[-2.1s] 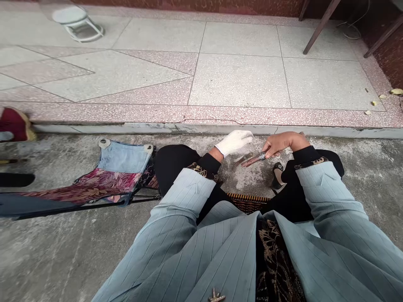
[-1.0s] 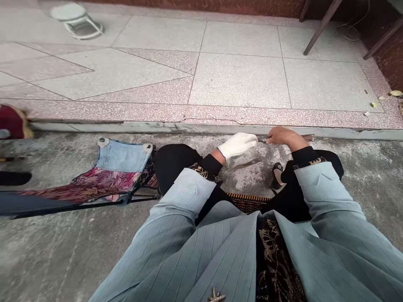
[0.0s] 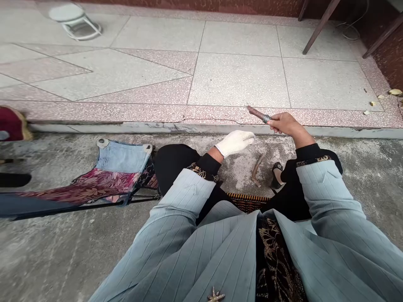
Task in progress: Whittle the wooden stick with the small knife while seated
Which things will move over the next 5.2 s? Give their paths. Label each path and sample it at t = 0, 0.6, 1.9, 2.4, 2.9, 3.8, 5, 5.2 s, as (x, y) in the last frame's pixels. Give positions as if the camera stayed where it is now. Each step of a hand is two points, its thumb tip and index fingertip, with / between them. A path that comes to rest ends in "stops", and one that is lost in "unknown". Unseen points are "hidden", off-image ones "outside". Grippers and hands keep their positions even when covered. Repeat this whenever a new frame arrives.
wooden stick wrapped with wire: (269, 122) (277, 121) (273, 116) (274, 86) (262, 50) (275, 75) (287, 70) (289, 72)
left hand: (253, 140)/(253, 142) (256, 139)/(256, 145) (254, 134)/(252, 142) (250, 103)/(247, 114) (250, 87)/(250, 99) (248, 97)/(257, 94) (252, 98)/(255, 102) (247, 88)/(247, 94)
right hand: (266, 124)/(269, 126) (277, 123)/(272, 127) (274, 121)/(271, 122) (274, 88)/(269, 95) (259, 55)/(253, 51) (282, 73)/(267, 78) (294, 63)/(277, 65) (296, 63)/(280, 65)

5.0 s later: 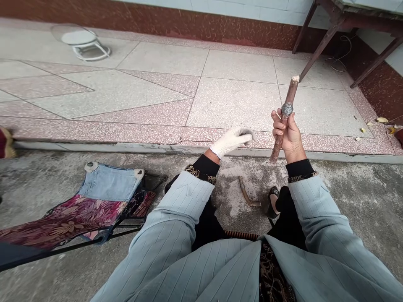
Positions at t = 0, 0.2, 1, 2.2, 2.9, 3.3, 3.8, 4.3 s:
wooden stick wrapped with wire: (285, 117) (287, 116) (288, 118) (277, 119) (279, 115) (284, 114) (273, 117) (262, 123)
left hand: (252, 138)/(255, 141) (247, 130)/(247, 135) (245, 130)/(251, 126) (248, 136)/(254, 126) (250, 136)/(253, 120) (244, 139)/(244, 138) (260, 138)/(254, 131) (256, 134)/(257, 134)
right hand: (292, 112)/(276, 110) (294, 111)/(279, 109) (294, 109)/(284, 110) (281, 120)/(269, 117) (284, 112)/(273, 110) (289, 110)/(279, 106) (277, 114)/(267, 111) (265, 121)/(255, 121)

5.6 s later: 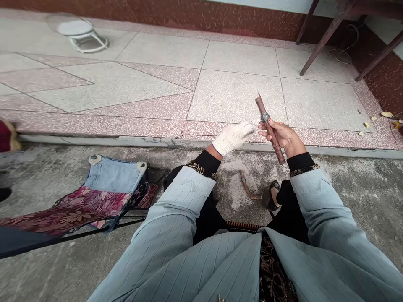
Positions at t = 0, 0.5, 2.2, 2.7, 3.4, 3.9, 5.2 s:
wooden stick wrapped with wire: (268, 126) (273, 124) (284, 111) (272, 115) (278, 120) (277, 130) (275, 127)
left hand: (253, 134)/(256, 131) (250, 131)/(251, 133) (220, 118)/(222, 119) (253, 130)/(258, 115) (254, 140)/(256, 143) (258, 149)/(258, 154) (254, 139)/(254, 142)
right hand: (266, 119)/(263, 123) (271, 118)/(267, 120) (285, 107)/(280, 110) (270, 110)/(267, 111) (276, 114)/(275, 120) (272, 132)/(275, 134) (275, 128)/(271, 128)

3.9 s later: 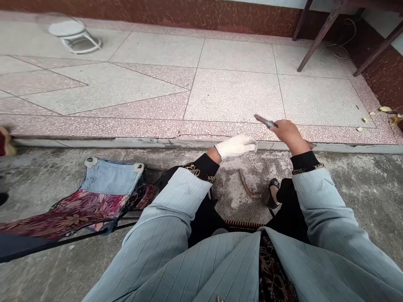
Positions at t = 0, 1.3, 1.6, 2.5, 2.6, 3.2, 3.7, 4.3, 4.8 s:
wooden stick wrapped with wire: (274, 127) (271, 124) (272, 121) (271, 143) (270, 152) (269, 126) (295, 110) (278, 149) (274, 129)
left hand: (254, 147)/(255, 152) (251, 137)/(251, 140) (247, 127)/(247, 131) (251, 138)/(250, 139) (252, 140)/(252, 141) (260, 140)/(261, 146) (258, 139)/(260, 146) (246, 136)/(248, 141) (249, 138)/(250, 143)
right hand: (269, 129)/(272, 131) (271, 124)/(267, 125) (273, 121)/(268, 122) (267, 146)/(263, 145) (268, 156)/(262, 157) (272, 126)/(265, 127) (295, 103)/(293, 110) (272, 154)/(270, 155) (273, 133)/(267, 133)

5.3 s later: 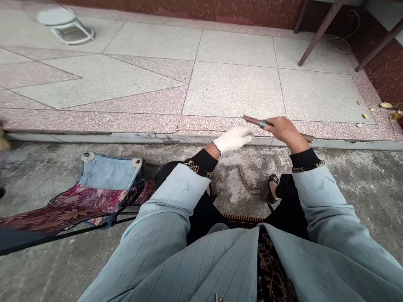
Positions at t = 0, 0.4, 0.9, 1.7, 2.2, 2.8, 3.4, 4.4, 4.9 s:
wooden stick wrapped with wire: (269, 127) (263, 151) (281, 108) (262, 149) (279, 112) (264, 152) (266, 115) (276, 125) (292, 115)
left hand: (251, 138)/(251, 141) (252, 144)/(253, 146) (254, 131)/(256, 137) (251, 136)/(254, 138) (252, 133)/(252, 139) (247, 137)/(248, 137) (257, 143)/(257, 149) (255, 149)/(262, 146) (249, 151)/(254, 151)
right hand: (265, 128)/(265, 127) (264, 155)/(259, 155) (278, 107)/(274, 111) (264, 152)/(259, 150) (276, 114)/(278, 120) (265, 155)/(266, 158) (262, 116)/(264, 122) (276, 129)/(267, 124) (295, 115)/(286, 116)

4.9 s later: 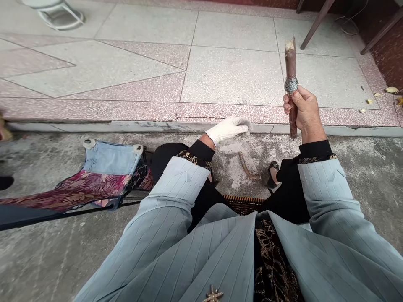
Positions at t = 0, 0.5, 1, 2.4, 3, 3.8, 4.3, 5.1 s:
wooden stick wrapped with wire: (292, 88) (303, 85) (282, 98) (271, 146) (276, 105) (264, 152) (266, 117) (264, 150)
left hand: (247, 130)/(253, 131) (246, 130)/(251, 129) (238, 132)/(243, 122) (241, 128)/(242, 127) (256, 134)/(256, 140) (251, 139)/(250, 140) (256, 134)/(255, 140) (255, 145)/(254, 147)
right hand: (295, 87)/(285, 92) (305, 84)/(298, 89) (285, 97)/(278, 100) (267, 152)/(267, 152) (273, 107)/(276, 114) (266, 154)/(265, 155) (265, 119)/(268, 125) (266, 154)/(264, 155)

